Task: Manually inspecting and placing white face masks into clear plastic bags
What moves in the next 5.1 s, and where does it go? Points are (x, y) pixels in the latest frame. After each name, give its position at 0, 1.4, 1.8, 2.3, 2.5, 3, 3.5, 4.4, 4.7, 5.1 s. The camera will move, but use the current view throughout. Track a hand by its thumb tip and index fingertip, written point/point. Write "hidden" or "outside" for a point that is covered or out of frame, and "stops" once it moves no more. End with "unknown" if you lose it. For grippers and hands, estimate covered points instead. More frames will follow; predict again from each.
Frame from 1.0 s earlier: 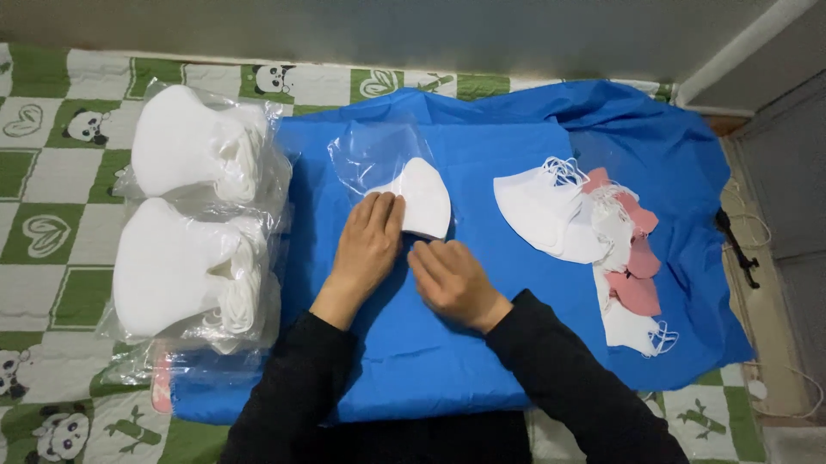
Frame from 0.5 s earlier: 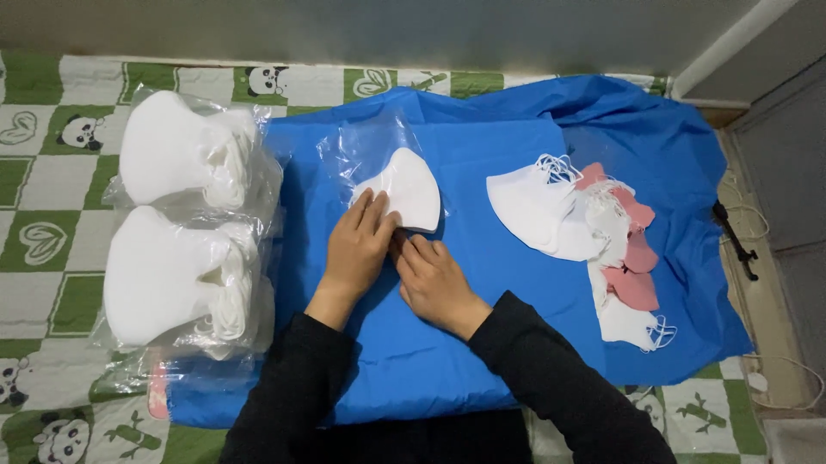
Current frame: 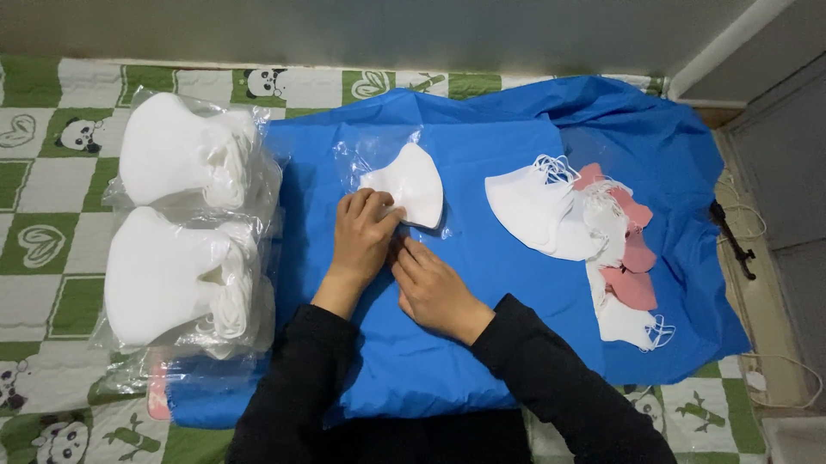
left hand: (400, 208)/(402, 214) (363, 228)/(365, 203) (407, 225)/(379, 194) (395, 202)/(385, 191) (388, 208)/(382, 196) (386, 207)/(376, 197) (388, 228)/(373, 211) (400, 234)/(382, 188) (394, 255)/(391, 208) (388, 220)/(390, 203)
right hand: (397, 280)/(391, 260) (399, 280)/(390, 261) (421, 228)/(432, 189) (413, 220)/(409, 185) (421, 213)/(415, 189) (415, 215)/(417, 188) (422, 211)/(417, 189) (425, 211)/(416, 188) (457, 231)/(438, 200) (448, 259)/(430, 239)

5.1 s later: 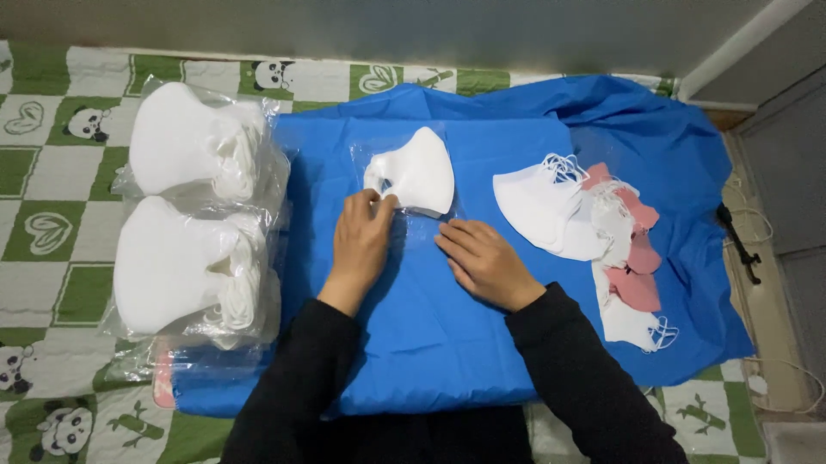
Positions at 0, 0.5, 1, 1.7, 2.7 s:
stack of white face masks: (414, 174) (418, 168) (417, 170) (406, 188) (404, 195)
clear plastic bag: (405, 180) (408, 172) (406, 176) (397, 192) (396, 195)
left hand: (393, 215)/(395, 197) (451, 203)/(435, 196) (395, 216)/(399, 211) (392, 256)/(381, 243) (368, 233)/(359, 238)
right hand: (451, 254)/(434, 234) (446, 257)/(436, 242) (470, 248)/(441, 222) (454, 241)/(449, 238) (442, 219)/(446, 211)

